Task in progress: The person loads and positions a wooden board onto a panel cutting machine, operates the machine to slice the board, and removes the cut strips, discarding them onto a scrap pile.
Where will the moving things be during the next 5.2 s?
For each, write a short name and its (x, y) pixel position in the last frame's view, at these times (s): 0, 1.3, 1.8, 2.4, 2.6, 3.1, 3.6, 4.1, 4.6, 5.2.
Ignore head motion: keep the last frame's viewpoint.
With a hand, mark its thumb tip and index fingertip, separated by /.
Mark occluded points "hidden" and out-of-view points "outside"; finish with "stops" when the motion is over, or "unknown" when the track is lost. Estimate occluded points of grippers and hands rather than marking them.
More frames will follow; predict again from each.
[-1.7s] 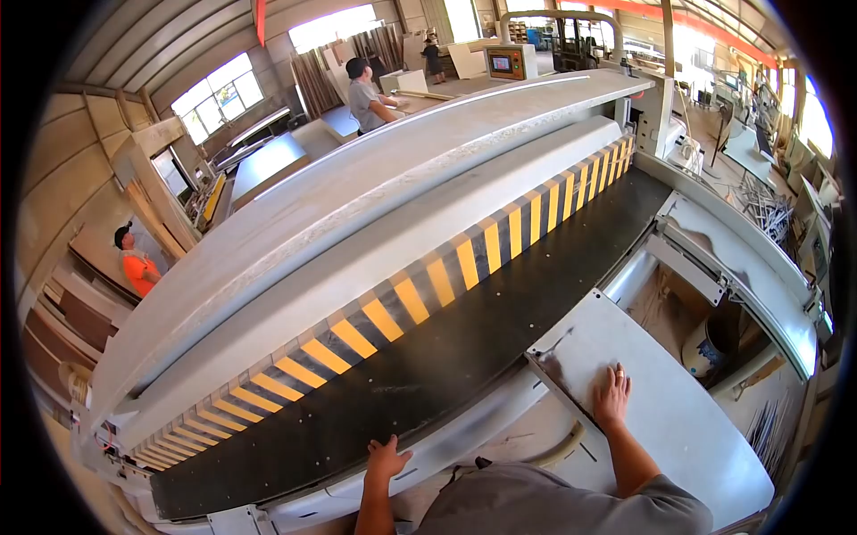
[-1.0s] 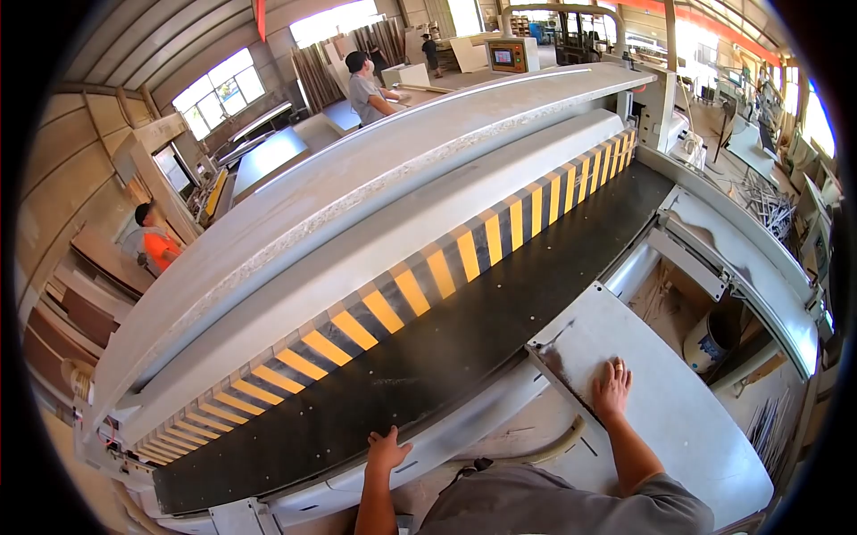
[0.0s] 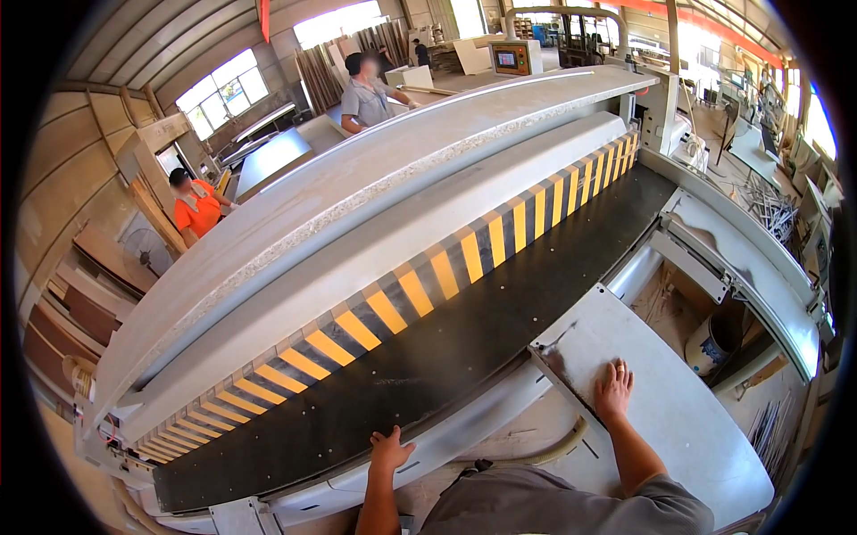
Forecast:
long thin cut strip: hidden hidden hidden hidden hidden hidden (449, 307) (444, 301) (450, 319) (486, 344)

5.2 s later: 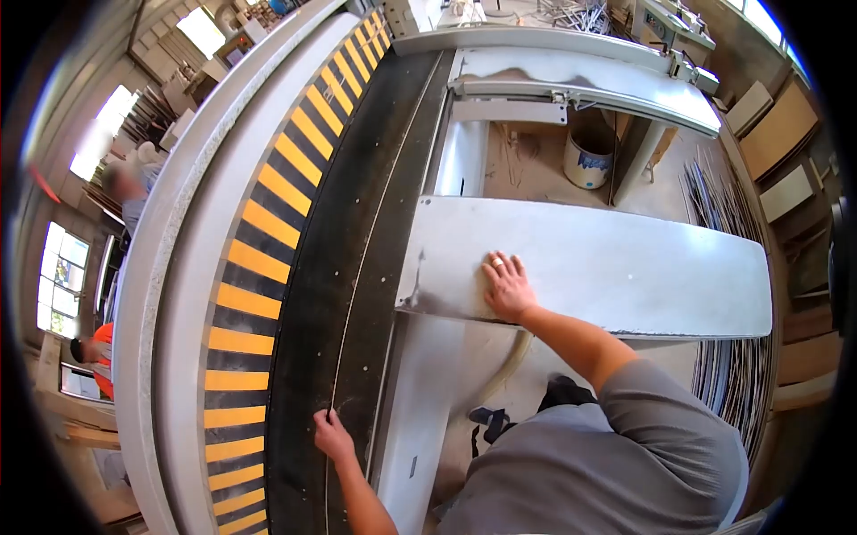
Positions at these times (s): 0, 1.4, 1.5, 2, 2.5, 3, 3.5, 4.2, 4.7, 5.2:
large dark board with gold TRX print: hidden (453, 306) (452, 310) (535, 391) (606, 345) (657, 366) (653, 404) (689, 392) (647, 476) (624, 487)
left hand: (332, 412)/(327, 414) (490, 533)/outside outside outside (610, 531)/(595, 530) (648, 531)/(640, 525) outside/(651, 528) outside/(659, 534) outside outside
right hand: (491, 289)/(487, 264) (564, 428)/(559, 423) (557, 437)/(553, 427) (605, 408)/(576, 419) (648, 407)/(641, 408) (697, 406)/(688, 407) (704, 390)/(693, 393) (717, 393)/(708, 396) (716, 395)/(703, 397) (717, 388)/(701, 391)

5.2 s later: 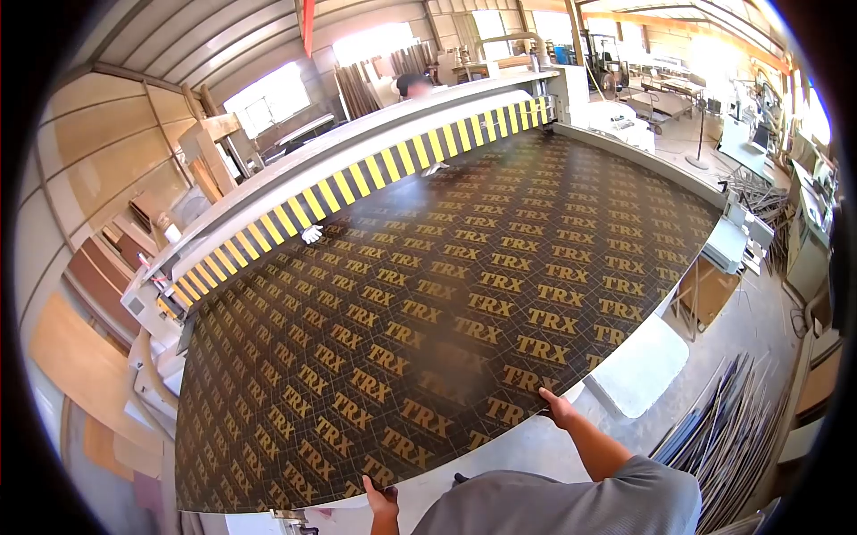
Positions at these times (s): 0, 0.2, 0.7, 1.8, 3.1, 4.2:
large dark board with gold TRX print: (415, 292) (419, 296) (420, 312) (419, 313) stops

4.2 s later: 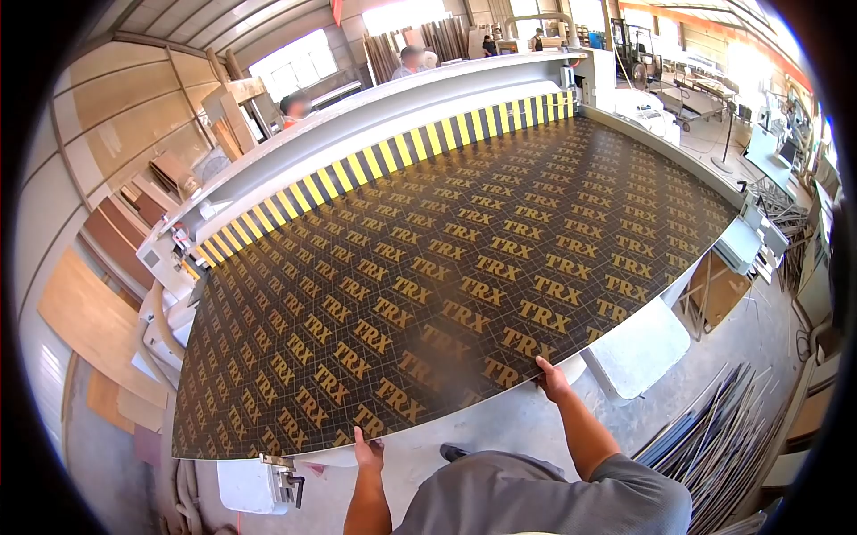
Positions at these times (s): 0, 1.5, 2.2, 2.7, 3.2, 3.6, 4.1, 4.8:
large dark board with gold TRX print: (426, 272) (433, 264) (460, 257) (464, 256) stops

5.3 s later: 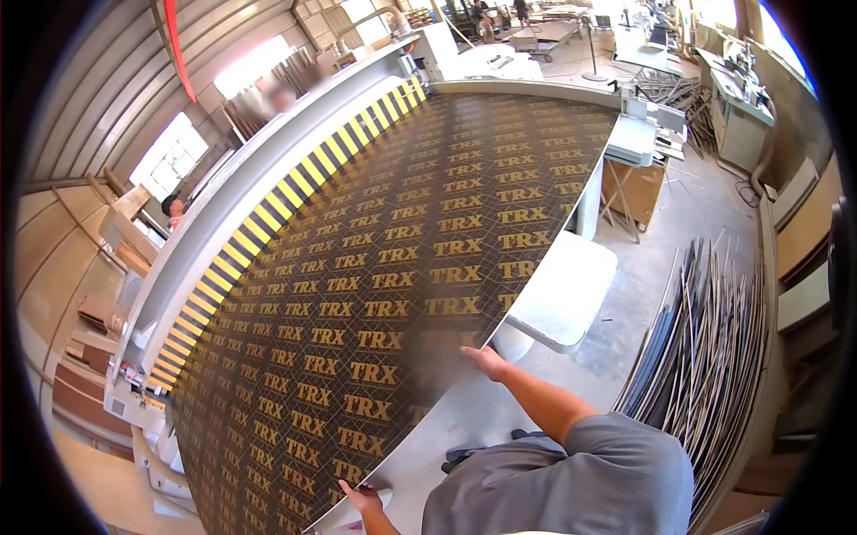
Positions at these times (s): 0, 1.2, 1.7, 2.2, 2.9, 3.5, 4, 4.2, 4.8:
large dark board with gold TRX print: (359, 270) (371, 270) (364, 273) (348, 265) (333, 268) (328, 272) (328, 257) (336, 253) (370, 256)
right hand: (463, 350)/(460, 351) (462, 347)/(460, 353) (462, 349)/(459, 350) (479, 351)/(474, 360) (464, 318)/(458, 309) (458, 313)/(456, 309) (451, 309)/(451, 304) (453, 307)/(452, 301) (464, 315)/(461, 310)

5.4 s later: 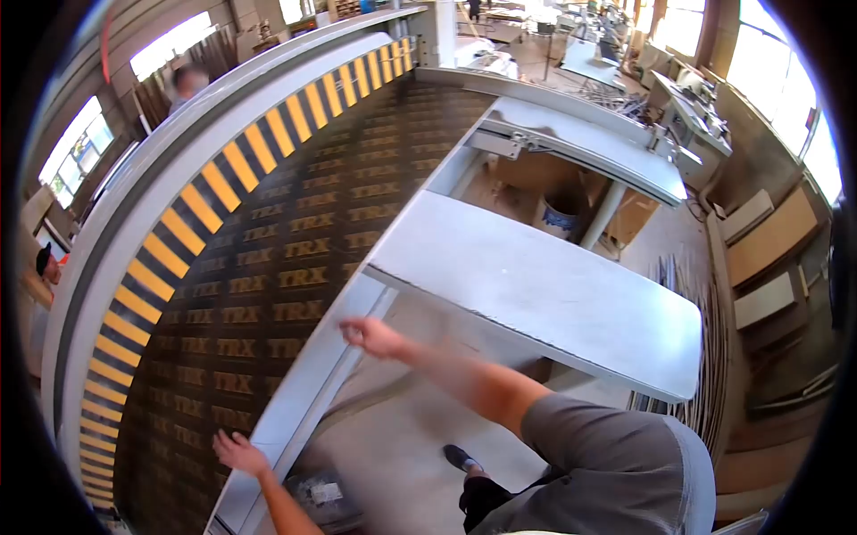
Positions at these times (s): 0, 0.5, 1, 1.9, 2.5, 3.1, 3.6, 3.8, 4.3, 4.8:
large dark board with gold TRX print: (254, 281) (322, 186) (322, 186) (322, 186) (322, 186) (322, 186) (322, 186) (322, 186) (335, 131) (359, 102)
left hand: (233, 433)/(219, 431) (555, 333)/(549, 312) (635, 290)/(628, 276) (597, 212)/(589, 203) (590, 202)/(582, 197) (487, 144)/(475, 139) (383, 138)/(370, 138) (344, 147)/(331, 150) (313, 137)/(302, 144) (361, 101)/(352, 104)
right hand: (348, 340)/(338, 329) (681, 477)/(679, 479) (688, 490)/(688, 491) (716, 282)/(720, 290) (620, 141)/(612, 132) (526, 102)/(520, 93) (471, 96)/(469, 88) stops

